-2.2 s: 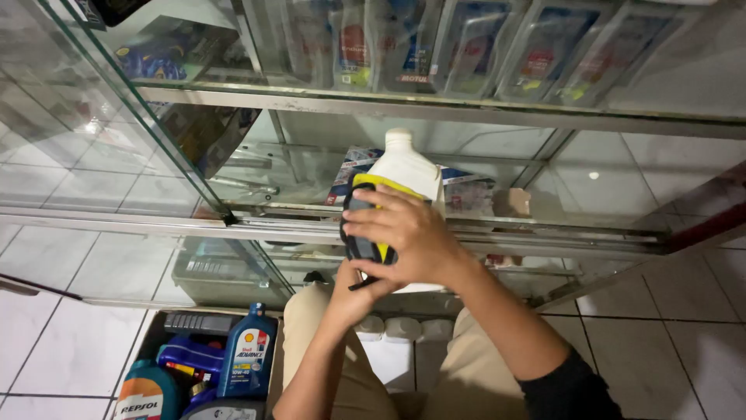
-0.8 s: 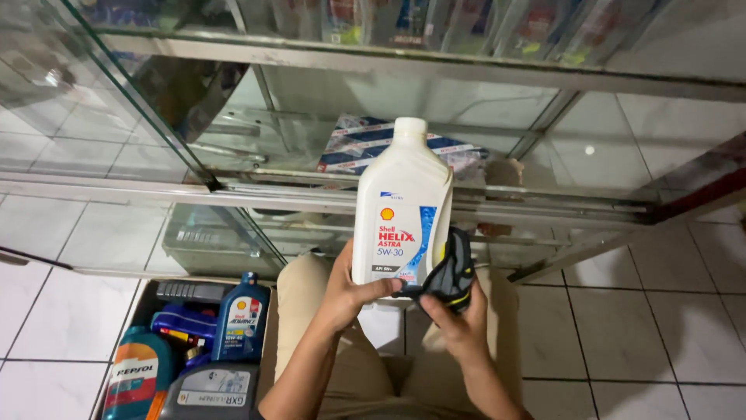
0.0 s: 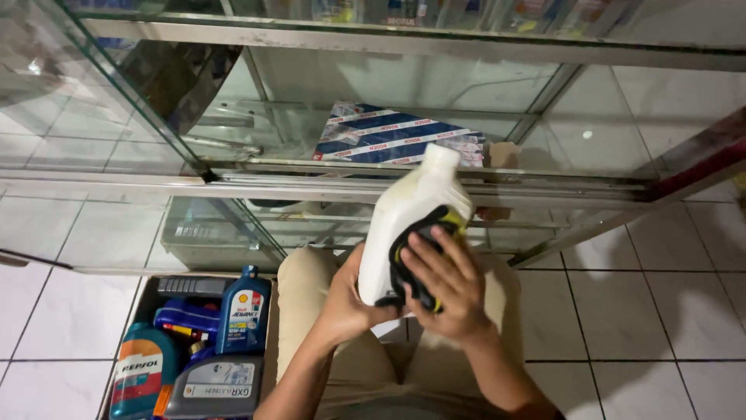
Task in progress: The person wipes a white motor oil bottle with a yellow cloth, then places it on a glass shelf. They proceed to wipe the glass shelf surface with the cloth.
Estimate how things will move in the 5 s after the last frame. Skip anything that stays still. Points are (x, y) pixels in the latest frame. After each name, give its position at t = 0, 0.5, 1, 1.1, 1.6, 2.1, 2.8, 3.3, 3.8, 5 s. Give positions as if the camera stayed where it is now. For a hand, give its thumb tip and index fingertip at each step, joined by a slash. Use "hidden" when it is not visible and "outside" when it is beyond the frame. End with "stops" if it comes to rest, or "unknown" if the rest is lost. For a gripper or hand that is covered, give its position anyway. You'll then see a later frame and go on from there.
white Shell Helix motor oil bottle: (410, 231) (418, 209) (393, 178) (392, 178) (391, 189) (389, 191) (422, 245) (398, 192) (380, 193) (397, 174)
yellow and dark grey cloth: (424, 251) (393, 219) (408, 212) (410, 201) (380, 129) (367, 139) (473, 178) (459, 241) (445, 252) (395, 192)
left hand: (394, 313)/(390, 246) (403, 292)/(388, 242) (395, 253)/(378, 218) (397, 254)/(385, 223) (401, 251)/(382, 216) (395, 246)/(382, 218) (383, 320)/(417, 273) (377, 244)/(392, 232) (397, 242)/(417, 226) (398, 251)/(388, 220)
right hand: (404, 280)/(406, 256) (372, 264)/(372, 225) (397, 238)/(400, 205) (405, 217)/(407, 186) (364, 158)/(352, 121) (343, 157)/(346, 131) (451, 151)/(430, 134) (449, 254)/(438, 235) (418, 282)/(425, 271) (385, 225)/(380, 192)

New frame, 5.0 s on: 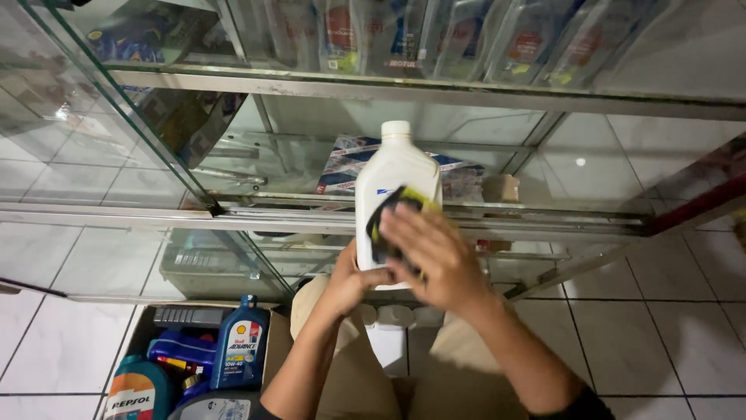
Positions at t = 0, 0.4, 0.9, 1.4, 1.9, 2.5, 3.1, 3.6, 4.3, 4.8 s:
white Shell Helix motor oil bottle: (397, 205) (392, 205) (392, 207) (395, 201) (401, 207) (400, 214) (399, 215) (391, 222) (401, 213) (395, 208)
yellow and dark grey cloth: (396, 224) (367, 209) (386, 116) (394, 229) (384, 212) (412, 205) (406, 254) (442, 270) (408, 267) (385, 196)
left hand: (398, 282)/(388, 250) (385, 278)/(383, 263) (392, 266)/(384, 244) (390, 269)/(384, 249) (390, 267)/(386, 257) (396, 252)/(391, 252) (383, 254)/(393, 257) (386, 250)/(398, 254) (390, 288)/(393, 256) (400, 285)/(390, 254)
right hand: (386, 256)/(382, 224) (348, 245)/(338, 209) (365, 126)/(399, 117) (396, 260)/(392, 217) (379, 236)/(369, 196) (410, 224)/(412, 190) (394, 287)/(400, 247) (441, 291)/(439, 266) (414, 292)/(400, 267) (367, 215)/(362, 186)

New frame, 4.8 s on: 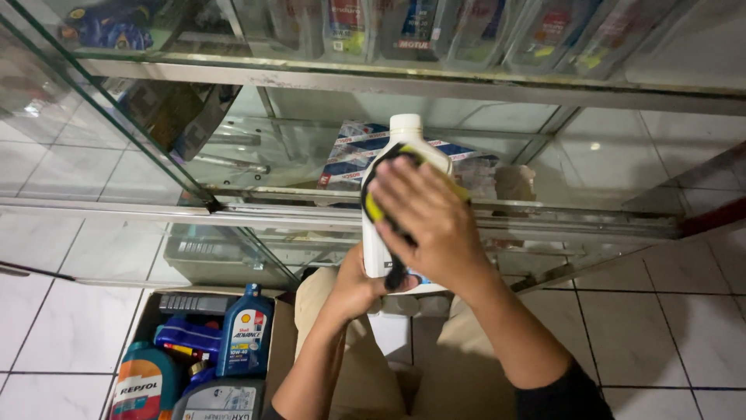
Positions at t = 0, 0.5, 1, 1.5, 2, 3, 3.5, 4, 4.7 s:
white Shell Helix motor oil bottle: (406, 207) (407, 211) (409, 206) (407, 203) (407, 200) (398, 206) (401, 238) (432, 228) (394, 249)
yellow and dark grey cloth: (396, 198) (432, 188) (441, 254) (413, 213) (409, 216) (410, 270) (475, 280) (497, 304) (452, 284)
left hand: (410, 290)/(399, 255) (424, 285)/(408, 257) (412, 283)/(405, 258) (412, 284)/(401, 251) (409, 284)/(399, 257) (385, 238)/(390, 234) (403, 291)/(394, 268) (402, 272)/(381, 243) (394, 315)/(411, 284)
right hand: (376, 218)/(371, 187) (415, 188)/(439, 142) (419, 283)/(445, 230) (402, 252)/(389, 210) (392, 258)/(382, 213) (379, 314)/(383, 282) (482, 278)/(463, 294) (445, 326)/(473, 301) (440, 287)/(442, 245)

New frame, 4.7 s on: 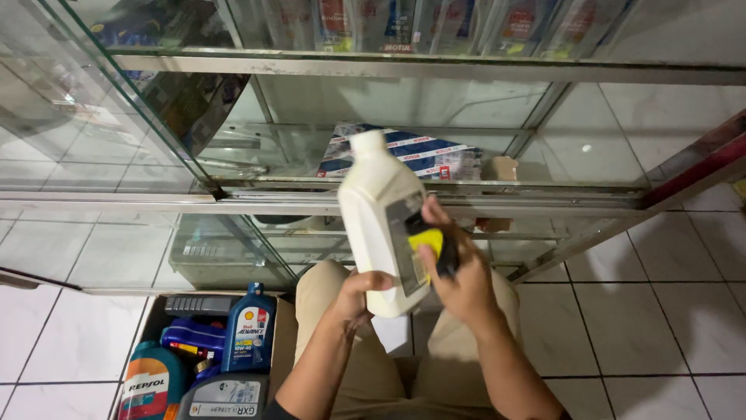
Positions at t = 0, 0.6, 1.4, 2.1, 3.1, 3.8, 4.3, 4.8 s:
white Shell Helix motor oil bottle: (385, 226) (386, 217) (385, 228) (383, 237) (411, 241) (415, 281) (395, 254) (401, 245)
yellow and dark grey cloth: (434, 243) (348, 231) (413, 255) (435, 290) (393, 256) (451, 206) (412, 293) (382, 287)
left hand: (386, 284)/(402, 259) (358, 283)/(390, 258) (366, 284)/(388, 273) (373, 288)/(402, 247) (398, 317)/(417, 280) (401, 330)/(422, 294) (379, 317)/(397, 278) (383, 319)/(398, 300)
right hand: (423, 246)/(423, 209) (332, 277)/(320, 237) (403, 277)/(404, 247) (423, 338)/(420, 302) (372, 317)/(368, 264) (456, 213)/(466, 193) (416, 305)/(424, 275) (373, 309)/(380, 271)

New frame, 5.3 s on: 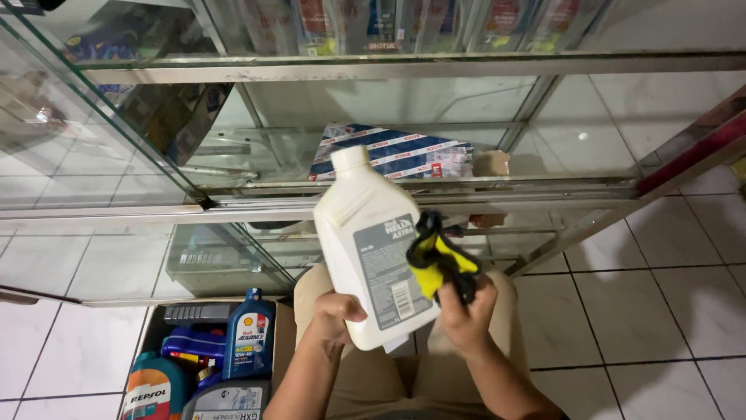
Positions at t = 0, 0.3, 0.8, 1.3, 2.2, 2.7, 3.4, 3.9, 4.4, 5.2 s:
white Shell Helix motor oil bottle: (373, 251) (371, 238) (384, 244) (379, 237) (362, 224) (376, 229) (367, 211) (342, 193) (354, 189) (366, 192)
yellow and dark grey cloth: (439, 260) (416, 275) (405, 293) (382, 294) (419, 261) (435, 258) (453, 249) (388, 206) (379, 259) (389, 207)
left hand: (351, 317)/(381, 282) (362, 302)/(372, 271) (368, 312)/(389, 269) (363, 296)/(378, 277) (354, 261)/(368, 248) (374, 287)/(384, 229) (367, 244)/(362, 221) (363, 214)/(353, 210) (362, 211)/(351, 210) (368, 221)/(361, 212)
right hand: (442, 282)/(434, 269) (417, 286)/(431, 248) (406, 307)/(416, 280) (376, 314)/(386, 279) (413, 279)/(431, 240) (438, 282)/(431, 267) (480, 255)/(472, 214) (377, 226)/(380, 182) (363, 295)/(366, 261) (382, 247)/(374, 197)

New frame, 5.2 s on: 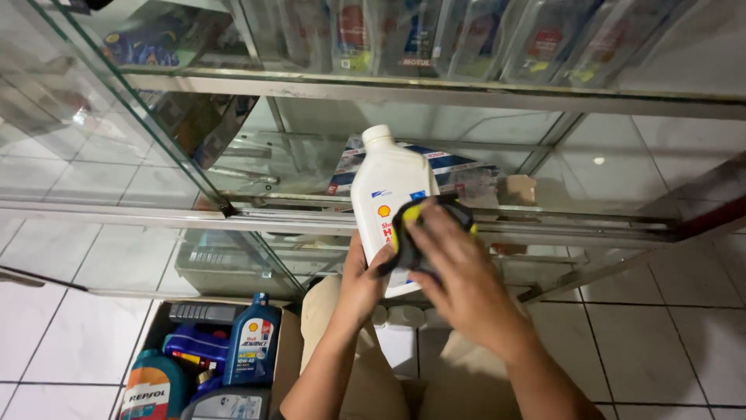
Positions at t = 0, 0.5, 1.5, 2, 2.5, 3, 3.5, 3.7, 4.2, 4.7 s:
white Shell Helix motor oil bottle: (394, 210) (396, 212) (399, 218) (399, 213) (393, 206) (396, 202) (399, 204) (410, 210) (401, 205) (402, 207)
yellow and dark grey cloth: (422, 231) (426, 178) (366, 123) (410, 201) (413, 230) (405, 267) (424, 229) (431, 154) (379, 194) (412, 228)
left hand: (395, 240)/(387, 229) (415, 279)/(396, 238) (401, 271)/(389, 239) (387, 242)/(385, 238) (392, 237)/(388, 239) (383, 226)/(386, 236) (406, 233)/(399, 233) (413, 238)/(407, 235) (395, 244)/(393, 241) (389, 245)/(388, 239)
right hand: (411, 271)/(407, 220) (418, 204)/(405, 171) (367, 122)/(386, 123) (423, 224)/(421, 189) (428, 234)/(423, 204) (390, 305)/(373, 284) (427, 248)/(420, 214) (429, 167)/(438, 138) (375, 229)/(364, 198) (402, 262)/(393, 227)

